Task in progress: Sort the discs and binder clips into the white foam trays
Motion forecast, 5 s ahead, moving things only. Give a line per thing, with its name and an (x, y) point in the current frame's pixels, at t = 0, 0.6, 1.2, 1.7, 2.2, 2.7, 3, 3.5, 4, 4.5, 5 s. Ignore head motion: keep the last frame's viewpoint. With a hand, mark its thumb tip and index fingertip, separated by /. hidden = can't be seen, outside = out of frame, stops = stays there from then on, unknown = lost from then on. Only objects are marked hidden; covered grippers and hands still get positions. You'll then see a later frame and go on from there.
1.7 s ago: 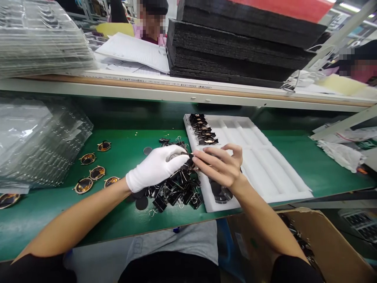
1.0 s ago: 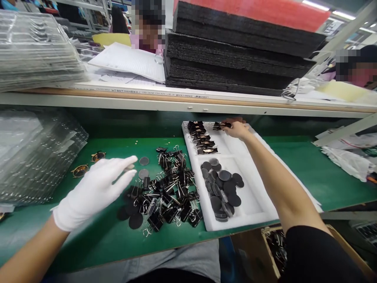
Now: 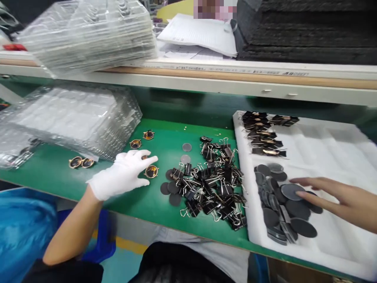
gold-rimmed round piece: (151, 171) (163, 158) (219, 171) (222, 163) (239, 157) (234, 167) (229, 171) (228, 178) (242, 167) (254, 159) (233, 171)
dark gray disc: (292, 192) (304, 176) (253, 164) (222, 161) (239, 155) (234, 166) (229, 170) (228, 178) (241, 166) (253, 157) (233, 171)
black binder clip: hidden hidden hidden hidden hidden (215, 157) (217, 153) (220, 160) (233, 165) (258, 149) (244, 162)
left hand: (147, 175)/(154, 159) (164, 165)/(160, 154) (218, 173)/(209, 160) (226, 173)/(225, 153) (210, 146)/(198, 153) (217, 149)/(201, 157) (228, 161)/(204, 162) (228, 164)/(204, 165) (224, 165)/(199, 164) (208, 165)/(186, 164) (220, 153)/(199, 163)
right hand: (296, 191)/(292, 181) (308, 182)/(303, 176) (264, 172)/(257, 170) (225, 161)/(224, 155) (240, 154)/(236, 150) (237, 166)/(231, 161) (233, 172)/(229, 165) (231, 183)/(228, 174) (241, 164)/(237, 158) (253, 157)/(248, 150) (236, 174)/(234, 160)

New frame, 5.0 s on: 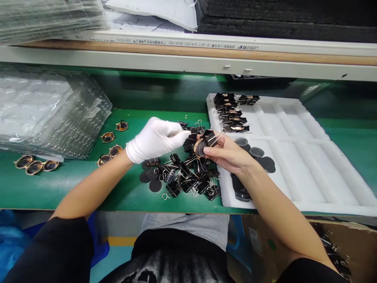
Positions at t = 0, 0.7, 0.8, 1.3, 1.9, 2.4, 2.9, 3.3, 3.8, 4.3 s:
gold-rimmed round piece: (201, 148) (203, 147) (203, 146) (213, 133) (212, 133) (215, 136) (207, 141) (255, 107) (251, 102) (249, 103)
dark gray disc: (201, 148) (203, 147) (203, 147) (213, 133) (212, 134) (214, 139) (207, 143) hidden hidden hidden
black binder clip: (209, 138) (211, 138) (211, 138) (226, 127) (224, 128) (228, 135) (219, 146) (268, 105) (260, 101) (255, 103)
black binder clip: (190, 143) (194, 137) (194, 137) (198, 138) (202, 138) (202, 137) (196, 141) (245, 107) (243, 103) (242, 104)
left hand: (187, 132)/(171, 146) (199, 138)/(181, 145) (199, 140)/(180, 146) (198, 143)/(188, 149) (200, 144)/(189, 152) (200, 138)/(198, 140) (196, 134)/(196, 136) (193, 140)/(193, 136) (191, 140)/(191, 140) (163, 137)/(163, 136)
right hand: (202, 149)/(202, 138) (200, 151)/(207, 137) (201, 151)/(208, 135) (213, 129)/(216, 126) (209, 134)/(218, 128) (209, 141)/(221, 133) (219, 131)/(210, 125) (259, 108)/(258, 103) (250, 102)/(247, 100) (246, 136)/(251, 133)

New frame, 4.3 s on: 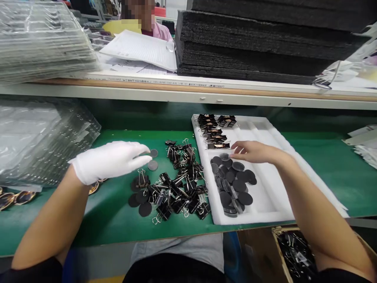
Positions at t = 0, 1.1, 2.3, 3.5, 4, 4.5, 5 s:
gold-rimmed round piece: hidden hidden (132, 160) (192, 165) (201, 157) (192, 171) (197, 178)
dark gray disc: hidden hidden (242, 162) (193, 164) (201, 157) (193, 172) (197, 179)
left hand: (152, 161)/(152, 158) (125, 159)/(128, 151) (139, 164)/(134, 140) (190, 169)/(187, 165) (173, 153)/(176, 147) (187, 159)/(179, 165) (184, 170)/(167, 171)
right hand: (228, 153)/(232, 150) (239, 126)/(236, 120) (236, 165)/(238, 161) (191, 170)/(191, 162) (202, 158)/(201, 154) (193, 174)/(190, 166) (198, 179)/(194, 172)

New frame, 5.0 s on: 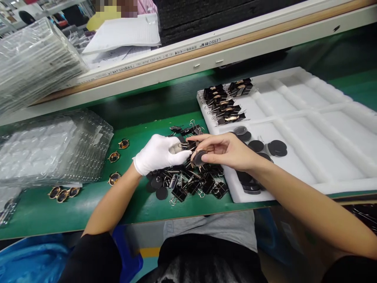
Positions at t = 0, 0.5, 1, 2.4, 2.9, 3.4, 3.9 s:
gold-rimmed round piece: (200, 157) (205, 132) (204, 134) (204, 143) (210, 146) (209, 152) (201, 139)
dark gray disc: (200, 158) (206, 131) (205, 134) (205, 144) (210, 146) (209, 151) hidden
black binder clip: (188, 146) (194, 137) (196, 139) (216, 143) (223, 145) (221, 150) hidden
black binder clip: hidden hidden hidden (190, 140) (195, 146) (200, 155) (194, 145)
left hand: (188, 151)/(172, 155) (187, 141)/(171, 154) (191, 142)/(174, 155) (192, 145)/(180, 148) (189, 146)/(174, 156) (195, 156)/(180, 160) (190, 138)/(187, 159)
right hand: (201, 158)/(197, 151) (206, 131)/(207, 128) (203, 134)/(203, 130) (198, 147)/(194, 141) (206, 151)/(203, 149) (203, 158)/(199, 156) (206, 149)/(195, 144)

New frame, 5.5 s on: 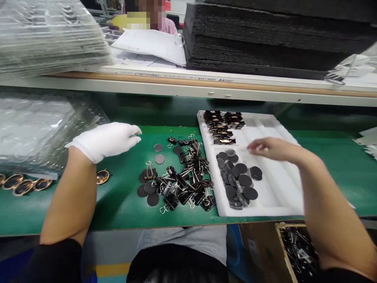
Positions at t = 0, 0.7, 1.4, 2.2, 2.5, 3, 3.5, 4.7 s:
gold-rimmed round piece: hidden hidden (129, 155) (199, 151) (200, 147) (213, 141) (202, 156) (210, 149)
dark gray disc: hidden (249, 159) (192, 162) (195, 151) (197, 146) (212, 140) (200, 157) (210, 148)
black binder clip: hidden hidden hidden hidden hidden hidden (189, 140) (199, 149)
left hand: (137, 139)/(135, 138) (134, 153)/(132, 149) (131, 152)/(131, 151) (194, 142)/(193, 135) (200, 149)/(196, 142) (167, 145)/(164, 141) (187, 134)/(180, 143) (194, 154)/(177, 160)
right hand: (247, 152)/(248, 150) (250, 166)/(244, 159) (190, 163)/(187, 156) (197, 153)/(200, 144) (198, 150)/(198, 147) (211, 141)/(212, 139) (202, 157)/(198, 152) (209, 148)/(208, 144)

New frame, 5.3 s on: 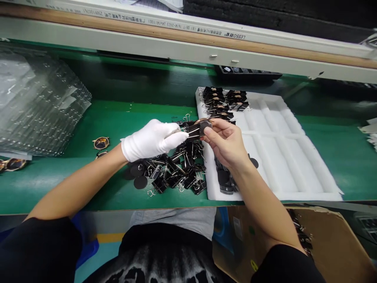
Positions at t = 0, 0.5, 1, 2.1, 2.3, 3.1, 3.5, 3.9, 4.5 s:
gold-rimmed round piece: (204, 127) (208, 132) (194, 143) (203, 147) (203, 149) (199, 143) (263, 103) (245, 108) (242, 109)
dark gray disc: (204, 128) (209, 133) (196, 144) (204, 147) (204, 148) hidden hidden hidden hidden
black binder clip: (194, 131) (206, 143) hidden (217, 147) (216, 149) (210, 145) (274, 101) (252, 107) (249, 109)
black binder clip: hidden (139, 157) (178, 129) (191, 150) (191, 153) (189, 146) (251, 105) (237, 109) (235, 110)
left hand: (185, 131)/(174, 143) (144, 145)/(126, 151) (185, 134)/(171, 131) (187, 155)/(167, 155) (187, 159)/(165, 156) (191, 143)/(186, 146) (185, 139)/(184, 133) (183, 137)/(183, 133) (182, 143)/(184, 138)
right hand: (205, 128)/(204, 124) (210, 127)/(205, 128) (190, 146)/(187, 142) (201, 155)/(198, 153) (203, 156)/(201, 157) (202, 152)/(197, 139) (263, 105)/(260, 100) (247, 107)/(246, 103) (243, 110)/(244, 105)

